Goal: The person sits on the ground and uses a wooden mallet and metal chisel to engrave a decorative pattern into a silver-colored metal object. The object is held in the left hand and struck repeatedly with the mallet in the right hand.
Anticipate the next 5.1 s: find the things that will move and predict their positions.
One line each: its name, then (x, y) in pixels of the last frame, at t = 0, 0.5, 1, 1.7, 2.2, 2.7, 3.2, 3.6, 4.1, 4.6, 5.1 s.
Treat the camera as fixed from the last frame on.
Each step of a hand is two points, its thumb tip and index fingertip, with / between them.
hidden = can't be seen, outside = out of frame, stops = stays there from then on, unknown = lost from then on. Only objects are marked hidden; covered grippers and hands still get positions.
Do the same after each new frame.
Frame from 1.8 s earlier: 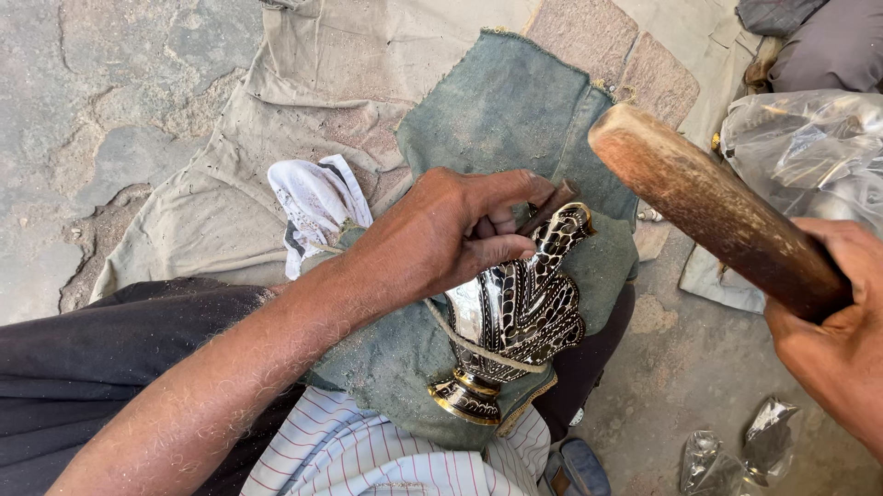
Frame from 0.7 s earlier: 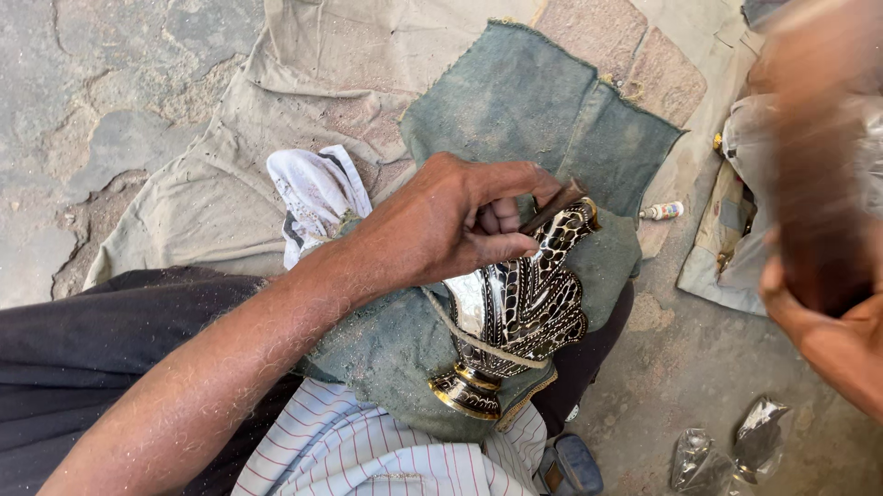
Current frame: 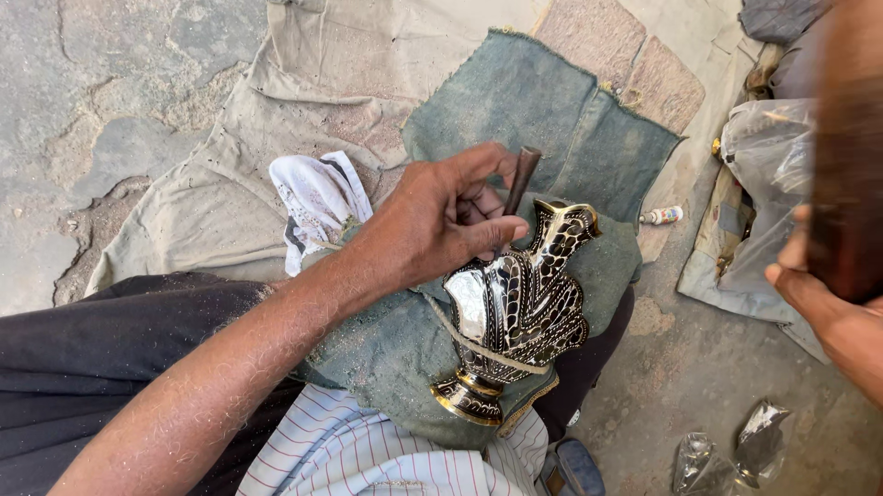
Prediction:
wooden mallet: (848, 165) (836, 148) (705, 193) (740, 243) (720, 266) (820, 203) (786, 219) (848, 275) (833, 248) (722, 269) (847, 245)
metal chisel: (520, 183) (531, 192) (545, 196) (545, 242) (561, 250) stops
left hand: (521, 232)/(529, 173) (527, 239)/(538, 177) (531, 240)/(548, 181) (539, 280)/(558, 219) (543, 289)/(571, 223) (545, 292)/(573, 224) (544, 292)/(571, 229) (546, 290)/(573, 225) (541, 289)/(568, 228) stops
right hand: (780, 274)/(790, 277) (774, 257)/(784, 207) (779, 261)/(803, 229) (787, 329)/(785, 313) (783, 331)/(775, 290) (772, 307)/(773, 269) (742, 316)/(740, 273) (769, 325)/(776, 303) (792, 292)/(782, 268) (773, 308)/(768, 272) (777, 319)/(781, 283)

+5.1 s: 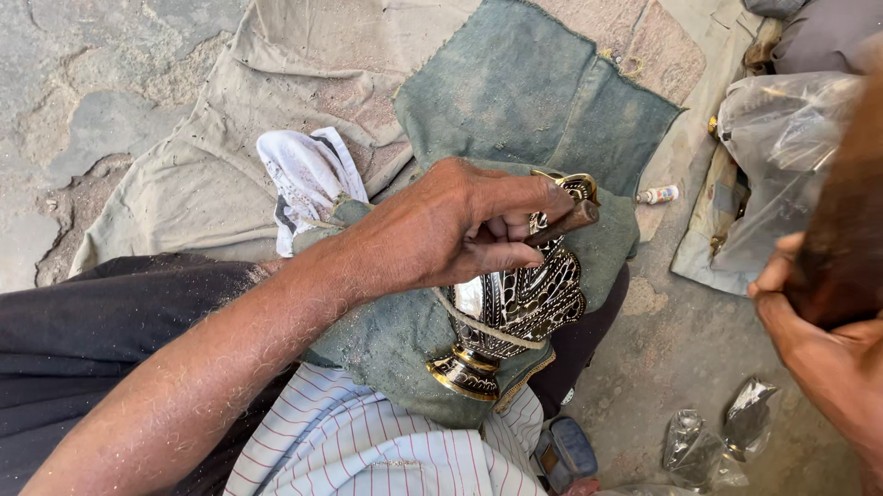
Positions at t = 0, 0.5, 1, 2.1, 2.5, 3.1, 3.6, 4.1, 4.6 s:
wooden mallet: (846, 220) (722, 247) (787, 199) (849, 306) (847, 178) (707, 243) (843, 284) (817, 316) (814, 210)
metal chisel: (563, 225) (561, 228) (549, 224) (544, 216) (542, 198) (544, 229) (548, 215) (535, 214) (555, 234)
left hand: (537, 267)/(567, 208) (539, 265)/(571, 205) (536, 266)/(566, 204) (530, 258)/(561, 200) (525, 248)/(552, 176) (537, 260)/(562, 202) (537, 262)/(541, 215) (532, 260)/(541, 211) (539, 269)/(563, 212)
right hand: (773, 297)/(778, 261) (784, 308)/(773, 272) (776, 294)/(774, 257) (783, 294)/(796, 292) (775, 283)/(790, 267) (761, 300)/(764, 298) (755, 300)/(777, 294) (736, 304)/(758, 300) (752, 313)/(762, 298)

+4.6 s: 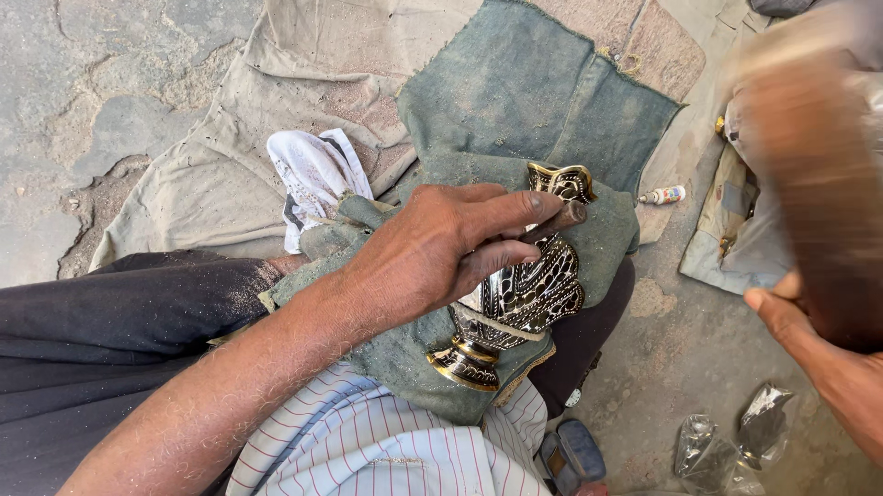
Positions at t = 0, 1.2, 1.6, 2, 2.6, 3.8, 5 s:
wooden mallet: (821, 200) (739, 238) (846, 191) (700, 238) (542, 384) (506, 404) hidden
metal chisel: (552, 223) (544, 221) (537, 220) (526, 241) (406, 250) (508, 278) (458, 452)
engraved metal vase: (513, 280) (513, 280) (513, 280) (513, 280) (513, 280) (563, 325) hidden
left hand: (536, 259)/(559, 201) (531, 257)/(549, 200) (527, 258)/(544, 202) (519, 264)/(530, 216) (428, 281)/(414, 249) (543, 315)/(523, 260) (424, 471)/(464, 439)
right hand: (761, 308)/(771, 293) (737, 309)/(744, 269) (745, 303)/(763, 265) (734, 312)/(770, 264) (529, 403)/(553, 349) (566, 356)/(596, 312) unknown

